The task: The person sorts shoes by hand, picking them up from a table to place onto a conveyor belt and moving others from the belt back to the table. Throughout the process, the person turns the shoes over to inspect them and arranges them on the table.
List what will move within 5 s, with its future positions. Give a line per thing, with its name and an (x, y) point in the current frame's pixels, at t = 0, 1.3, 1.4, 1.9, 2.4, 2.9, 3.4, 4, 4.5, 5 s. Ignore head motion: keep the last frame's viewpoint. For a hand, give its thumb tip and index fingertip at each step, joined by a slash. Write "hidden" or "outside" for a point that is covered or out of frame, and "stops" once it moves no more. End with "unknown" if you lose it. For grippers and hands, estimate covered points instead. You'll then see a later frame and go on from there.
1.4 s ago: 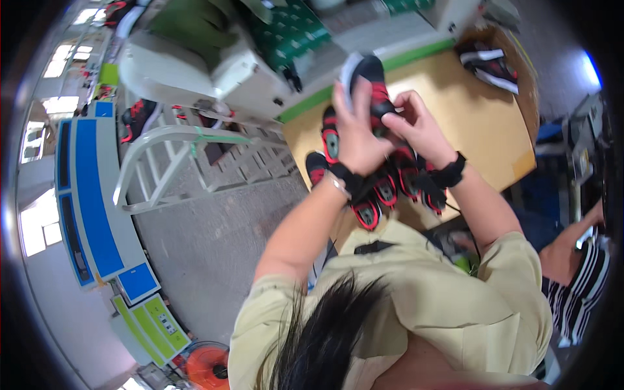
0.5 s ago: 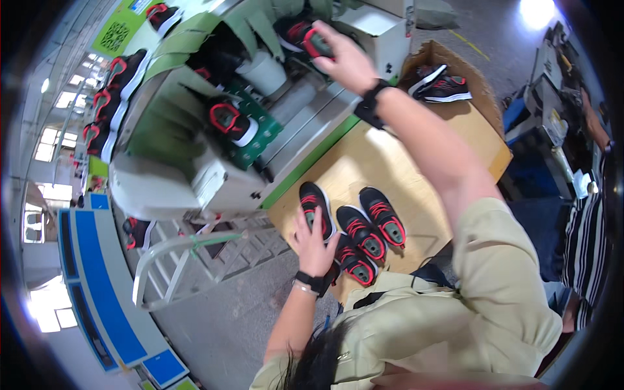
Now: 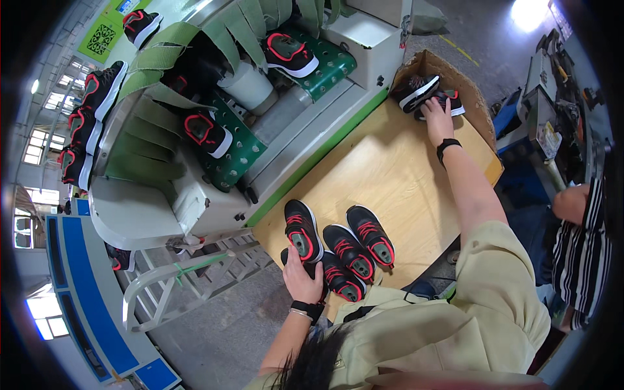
black sneaker with red laces: (444, 104) (228, 169) (212, 153) (216, 141) (211, 141) (211, 141) (211, 141) (211, 141) hidden hidden
black sneaker with red laces: (371, 236) (369, 228) (366, 226) (294, 58) (291, 74) (291, 74) (291, 74) (291, 74) hidden hidden
black sneaker with red laces: hidden (369, 135) (369, 135) (369, 135) (380, 145) (359, 273) (284, 269) (228, 147) (207, 158) hidden
black sneaker with red laces: (349, 253) (349, 253) (349, 253) (349, 253) (349, 253) (349, 253) (364, 243) (361, 164) (287, 85) hidden
left hand: (320, 264)/(293, 246) (246, 178)/(202, 167) (228, 150)/(190, 150) (224, 148)/(194, 149) (313, 280)/(296, 265) (365, 304)/(344, 266) (301, 294)/(265, 261) (252, 156)/(207, 153) (251, 197)/(223, 169) (425, 344)/(428, 340)
right hand: (429, 114)/(422, 105) (374, 253)/(374, 221) (375, 248)/(375, 216) (304, 69)/(308, 42) (405, 165)/(403, 142) (363, 240)/(353, 230) (381, 246)/(375, 220) (388, 168)/(393, 131) (352, 129)/(358, 99) (424, 185)/(416, 156)

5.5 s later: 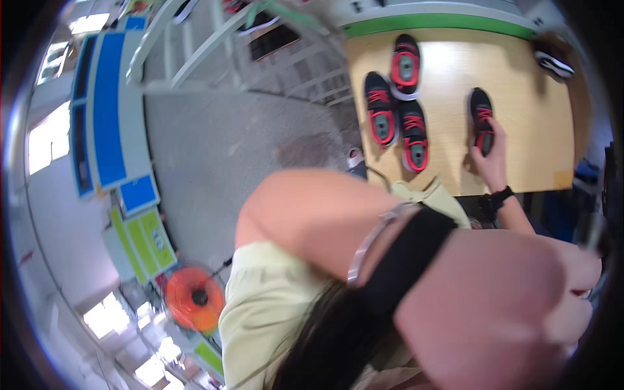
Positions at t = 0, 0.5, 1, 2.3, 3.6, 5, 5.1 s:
black sneaker with red laces: (482, 121) (462, 90) (465, 42) (448, 105) outside hidden hidden
black sneaker with red laces: hidden hidden (532, 28) outside outside hidden hidden
black sneaker with red laces: (553, 60) (553, 60) (553, 60) (553, 60) (530, 72) outside hidden
black sneaker with red laces: (406, 66) (406, 66) (406, 66) (406, 66) (406, 66) outside outside
left hand: (526, 303)/(533, 301) (502, 369)/outside (495, 132)/(485, 120) outside (397, 113)/(393, 85) outside outside
right hand: (480, 145)/(490, 118) (445, 141)/(453, 110) (469, 105)/(482, 87) (447, 131)/(465, 98) (519, 76)/(537, 69) unknown

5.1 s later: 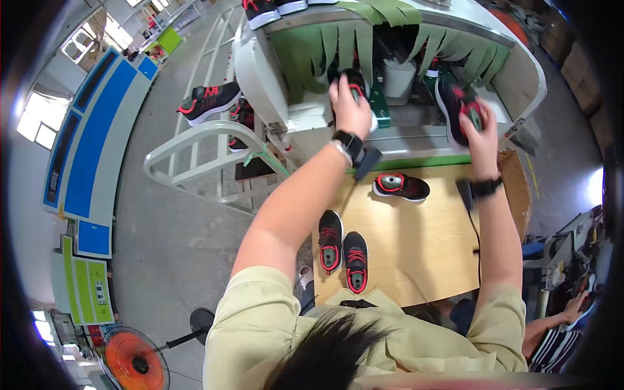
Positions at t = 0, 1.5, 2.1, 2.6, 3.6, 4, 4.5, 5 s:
black sneaker with red laces: (355, 93) (361, 76) (361, 76) hidden hidden hidden hidden hidden
black sneaker with red laces: (355, 261) (364, 209) (372, 143) (359, 105) (351, 86) hidden hidden hidden
black sneaker with red laces: (330, 240) (330, 240) (330, 240) (330, 240) (330, 240) (370, 240) (332, 241) (342, 224)
black sneaker with red laces: (401, 186) (411, 275) (421, 249) (454, 97) (440, 97) hidden hidden hidden
black sneaker with red laces: hidden (495, 182) (495, 182) (495, 182) (472, 219) (419, 245) (372, 236) (403, 234)
left hand: (374, 102)/(355, 80) (370, 230)/(368, 200) (378, 165)/(367, 130) (379, 112)/(352, 91) (312, 258)/(297, 239) (370, 253)/(359, 228) (351, 255)/(316, 228) (347, 234)/(333, 207)
right hand: (464, 128)/(475, 110) (415, 293)/(419, 268) (419, 269)/(433, 245) (456, 119)/(475, 99) (461, 231)/(485, 221) (413, 258)/(435, 240) (370, 259)/(378, 231) (408, 247)/(425, 223)

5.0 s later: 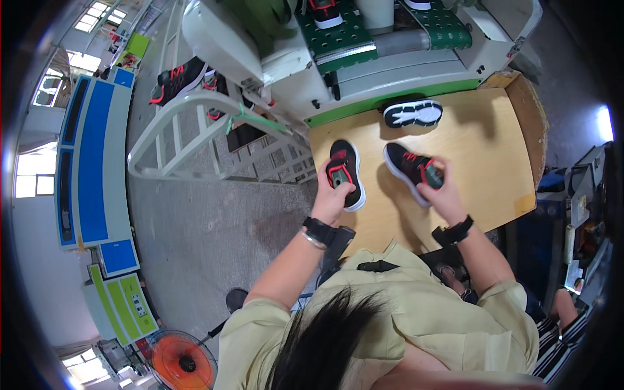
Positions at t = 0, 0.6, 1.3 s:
black sneaker with red laces: (344, 174) (342, 33) (342, 33)
black sneaker with red laces: (413, 172) (440, 19) hidden
black sneaker with red laces: (411, 114) (411, 114) (408, 168)
left hand: (353, 184)/(331, 157) (365, 54)/(331, 24) (352, 222)/(348, 191)
right hand: (422, 185)/(435, 155) (431, 56)/(447, 33) (429, 174)/(430, 161)

